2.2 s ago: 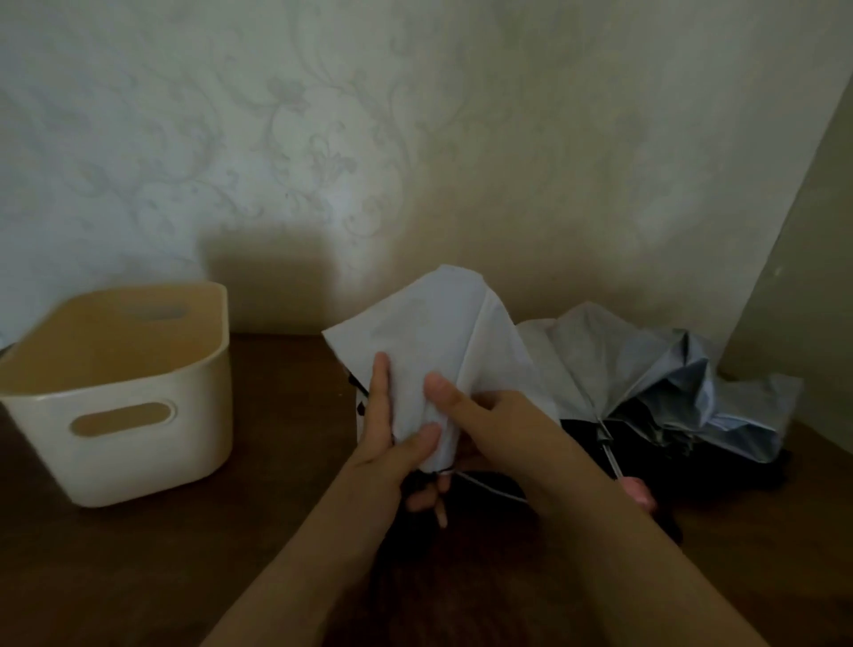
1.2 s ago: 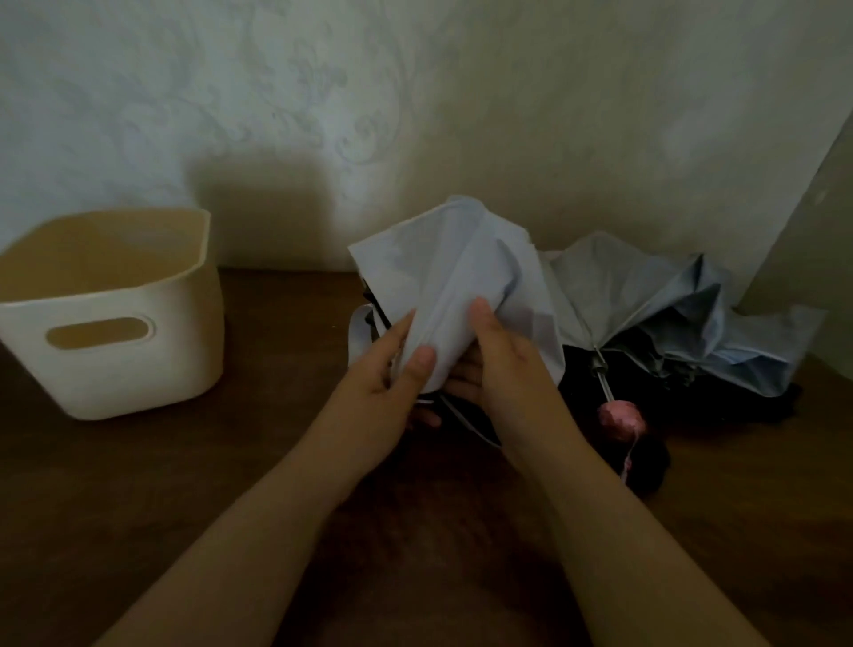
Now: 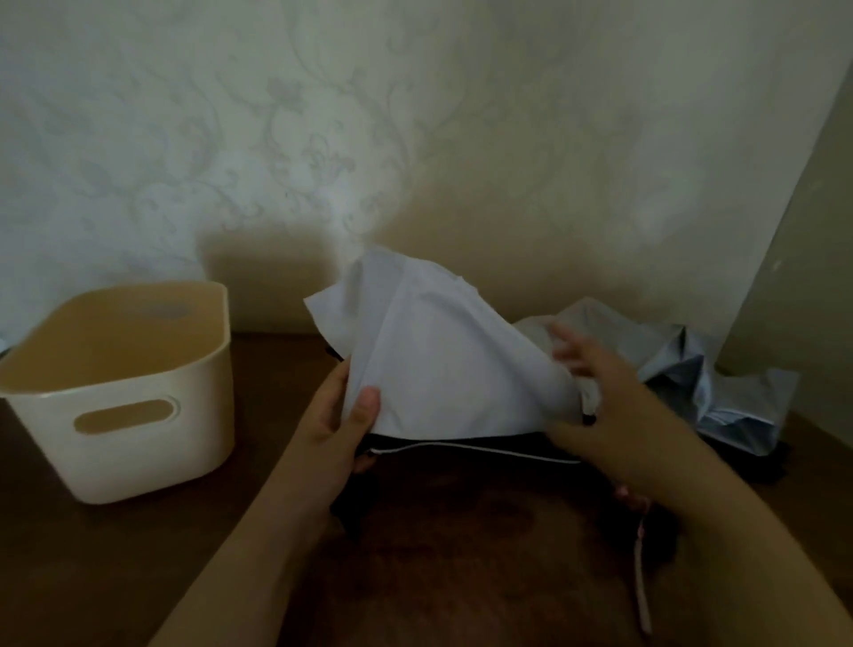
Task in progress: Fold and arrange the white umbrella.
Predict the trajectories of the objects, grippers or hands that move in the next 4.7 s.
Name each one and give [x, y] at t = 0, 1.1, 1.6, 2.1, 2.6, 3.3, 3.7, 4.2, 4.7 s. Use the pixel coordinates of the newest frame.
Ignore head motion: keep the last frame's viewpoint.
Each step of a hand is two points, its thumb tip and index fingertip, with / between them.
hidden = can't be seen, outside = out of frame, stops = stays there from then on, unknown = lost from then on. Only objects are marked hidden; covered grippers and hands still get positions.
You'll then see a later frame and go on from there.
white folding umbrella: [420, 354] [409, 357] [415, 357] [430, 364] [437, 381] [477, 413] [468, 416] [409, 355] [441, 367]
left hand: [378, 382]/[377, 343] [356, 373]/[326, 326] [357, 374]/[327, 325] [372, 376]/[339, 325] [399, 385]/[370, 335] [372, 375]/[404, 380] [426, 406]/[380, 336] [392, 377]/[353, 332] [433, 395]/[422, 355]
right hand: [531, 418]/[535, 319] [569, 369]/[563, 366] [610, 345]/[585, 374] [573, 401]/[576, 376] [511, 353]/[500, 374] [486, 326]/[456, 290] [469, 363]/[464, 352] [454, 392]/[453, 349] [436, 402]/[421, 384]

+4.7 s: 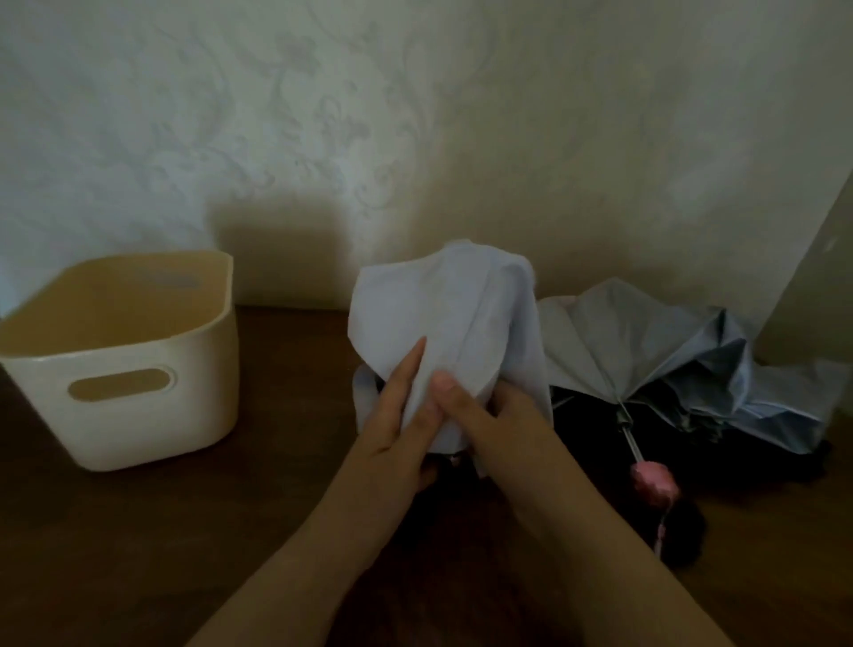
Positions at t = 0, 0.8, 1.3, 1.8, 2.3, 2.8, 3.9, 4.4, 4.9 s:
white folding umbrella: [450, 344] [491, 359] [438, 341] [418, 352] [447, 365] [452, 365] [428, 353] [418, 356] [445, 359]
left hand: [440, 375]/[430, 332] [485, 413]/[470, 355] [399, 359]/[422, 352] [367, 343]/[354, 315] [400, 370]/[391, 321] [403, 369]/[391, 321] [386, 359]/[384, 335] [371, 358]/[369, 343] [390, 373]/[397, 353]
right hand: [443, 382]/[429, 363] [457, 376]/[476, 359] [547, 331]/[591, 296] [594, 391]/[567, 425] [547, 380]/[564, 339] [495, 308]/[532, 336] [529, 372]/[523, 361] [554, 389]/[558, 395] [596, 246]/[540, 243]

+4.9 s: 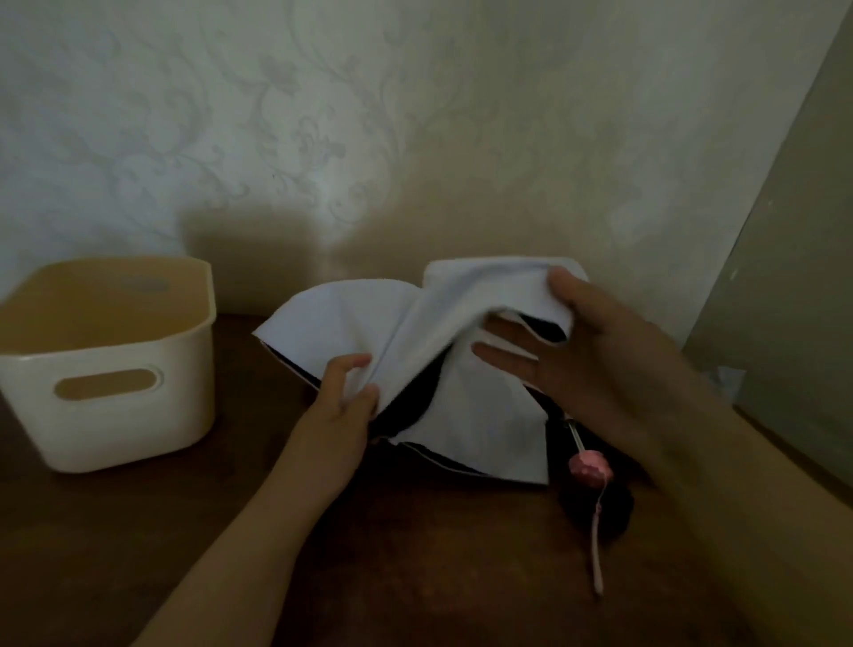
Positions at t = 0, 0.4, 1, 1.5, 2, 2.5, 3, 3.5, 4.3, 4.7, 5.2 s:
white folding umbrella: [420, 360] [410, 368] [402, 345] [396, 342] [394, 332] [384, 329] [393, 335] [414, 344] [408, 365] [438, 383] [406, 371]
left hand: [368, 374]/[374, 357] [408, 369]/[400, 351] [374, 362]/[298, 307] [374, 355]/[348, 313] [362, 364]/[320, 301] [347, 353]/[312, 300] [365, 364]/[321, 297] [386, 375]/[352, 304] [382, 374]/[351, 319] [384, 441]/[395, 465] [388, 380]/[377, 342]
right hand: [543, 269]/[500, 265] [376, 290]/[353, 288] [385, 395]/[369, 365] [509, 324]/[528, 298] [566, 359]/[573, 358] [571, 364]/[560, 305] [559, 374]/[575, 345] [489, 325]/[486, 338] [543, 368]/[532, 393] [415, 261]/[418, 275] [424, 326]/[414, 314]

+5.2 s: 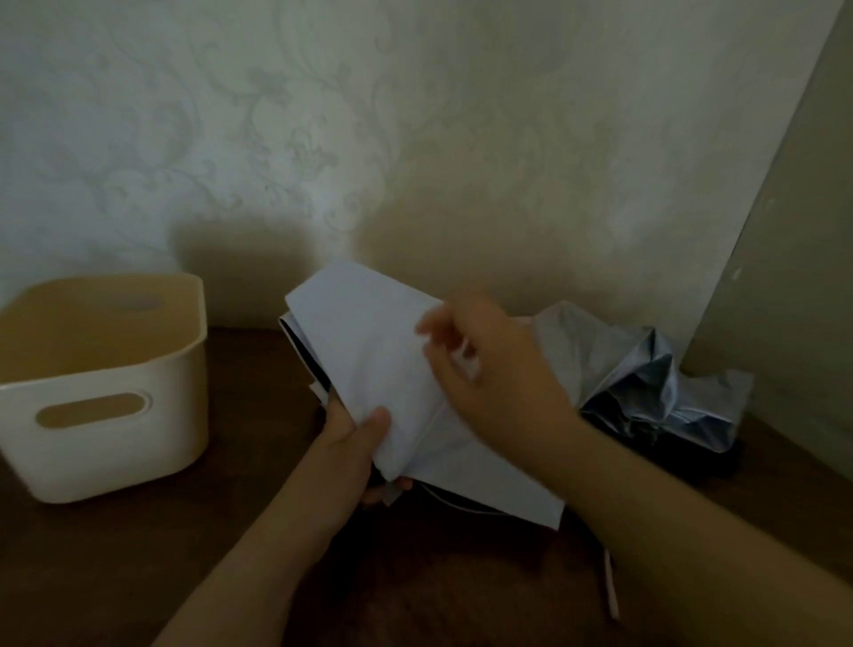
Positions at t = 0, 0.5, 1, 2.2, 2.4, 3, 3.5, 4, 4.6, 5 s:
white folding umbrella: [407, 387] [413, 340] [421, 362] [456, 437] [457, 437] [444, 413] [460, 415] [457, 419] [471, 422] [472, 416]
left hand: [388, 397]/[375, 357] [384, 382]/[325, 315] [416, 412]/[405, 446] [429, 452]/[403, 477] [440, 455]/[455, 475] [426, 436]/[424, 506] [449, 440]/[412, 500] [446, 452]/[436, 511] [455, 451]/[439, 499] [459, 446]/[419, 496]
right hand: [424, 341]/[413, 327] [398, 351]/[428, 349] [404, 365]/[428, 363] [495, 384]/[506, 375] [504, 384]/[518, 386] [482, 386]/[503, 368] [498, 400]/[502, 359] [493, 390]/[518, 346] [503, 381]/[538, 367] [510, 365]/[540, 351]

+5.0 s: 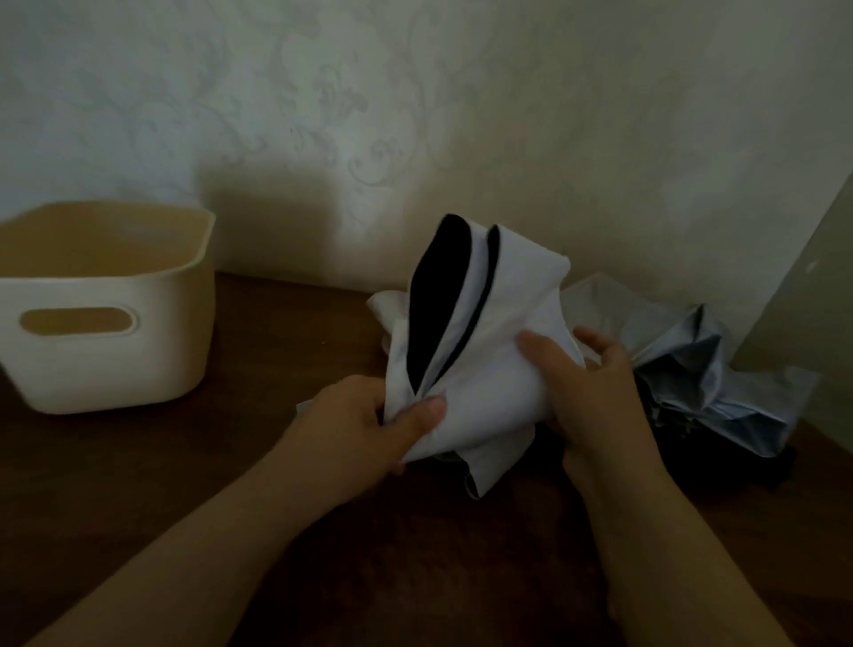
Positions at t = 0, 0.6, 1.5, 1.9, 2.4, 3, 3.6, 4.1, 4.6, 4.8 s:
white folding umbrella: [473, 374] [474, 373] [466, 366] [483, 382] [465, 383] [440, 405] [458, 382] [443, 421] [443, 398] [455, 390]
left hand: [451, 400]/[403, 451] [461, 404]/[400, 445] [441, 375]/[371, 433] [466, 397]/[426, 423] [480, 436]/[439, 415] [448, 408]/[436, 444] [465, 410]/[413, 434] [426, 379]/[371, 428] [441, 373]/[391, 429] [462, 386]/[399, 423]
right hand: [523, 322]/[562, 314] [519, 323]/[560, 322] [510, 317]/[515, 335] [544, 318]/[562, 320] [527, 322]/[533, 316] [502, 324]/[511, 299] [496, 339]/[497, 359] [452, 390]/[465, 418] [465, 348]/[480, 393] [488, 342]/[528, 387]

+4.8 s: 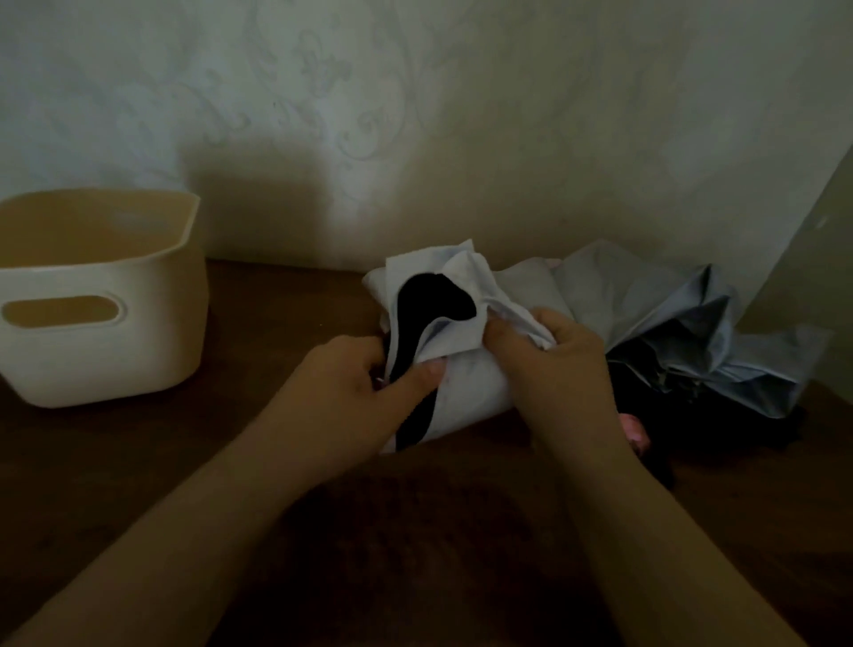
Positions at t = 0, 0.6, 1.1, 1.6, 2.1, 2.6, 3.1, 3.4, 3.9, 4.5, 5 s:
white folding umbrella: [453, 363] [475, 358] [454, 358] [473, 402] [484, 400] [485, 390] [443, 369] [464, 404] [446, 407] [451, 370] [421, 353]
left hand: [458, 357]/[397, 400] [474, 416]/[446, 418] [472, 412]/[431, 421] [482, 439]/[456, 437] [499, 430]/[442, 356] [470, 413]/[466, 366] [445, 386]/[432, 337] [457, 434]/[452, 371] [453, 484]/[468, 332] [434, 434]/[446, 343] [424, 390]/[432, 320]
right hand: [485, 312]/[528, 357] [519, 301]/[565, 345] [494, 307]/[535, 350] [440, 372]/[472, 350] [459, 367]/[501, 356] [483, 334]/[509, 291] [448, 400]/[428, 333] [461, 460]/[460, 396] [438, 426]/[439, 376] [464, 369]/[461, 322] [450, 374]/[442, 372]

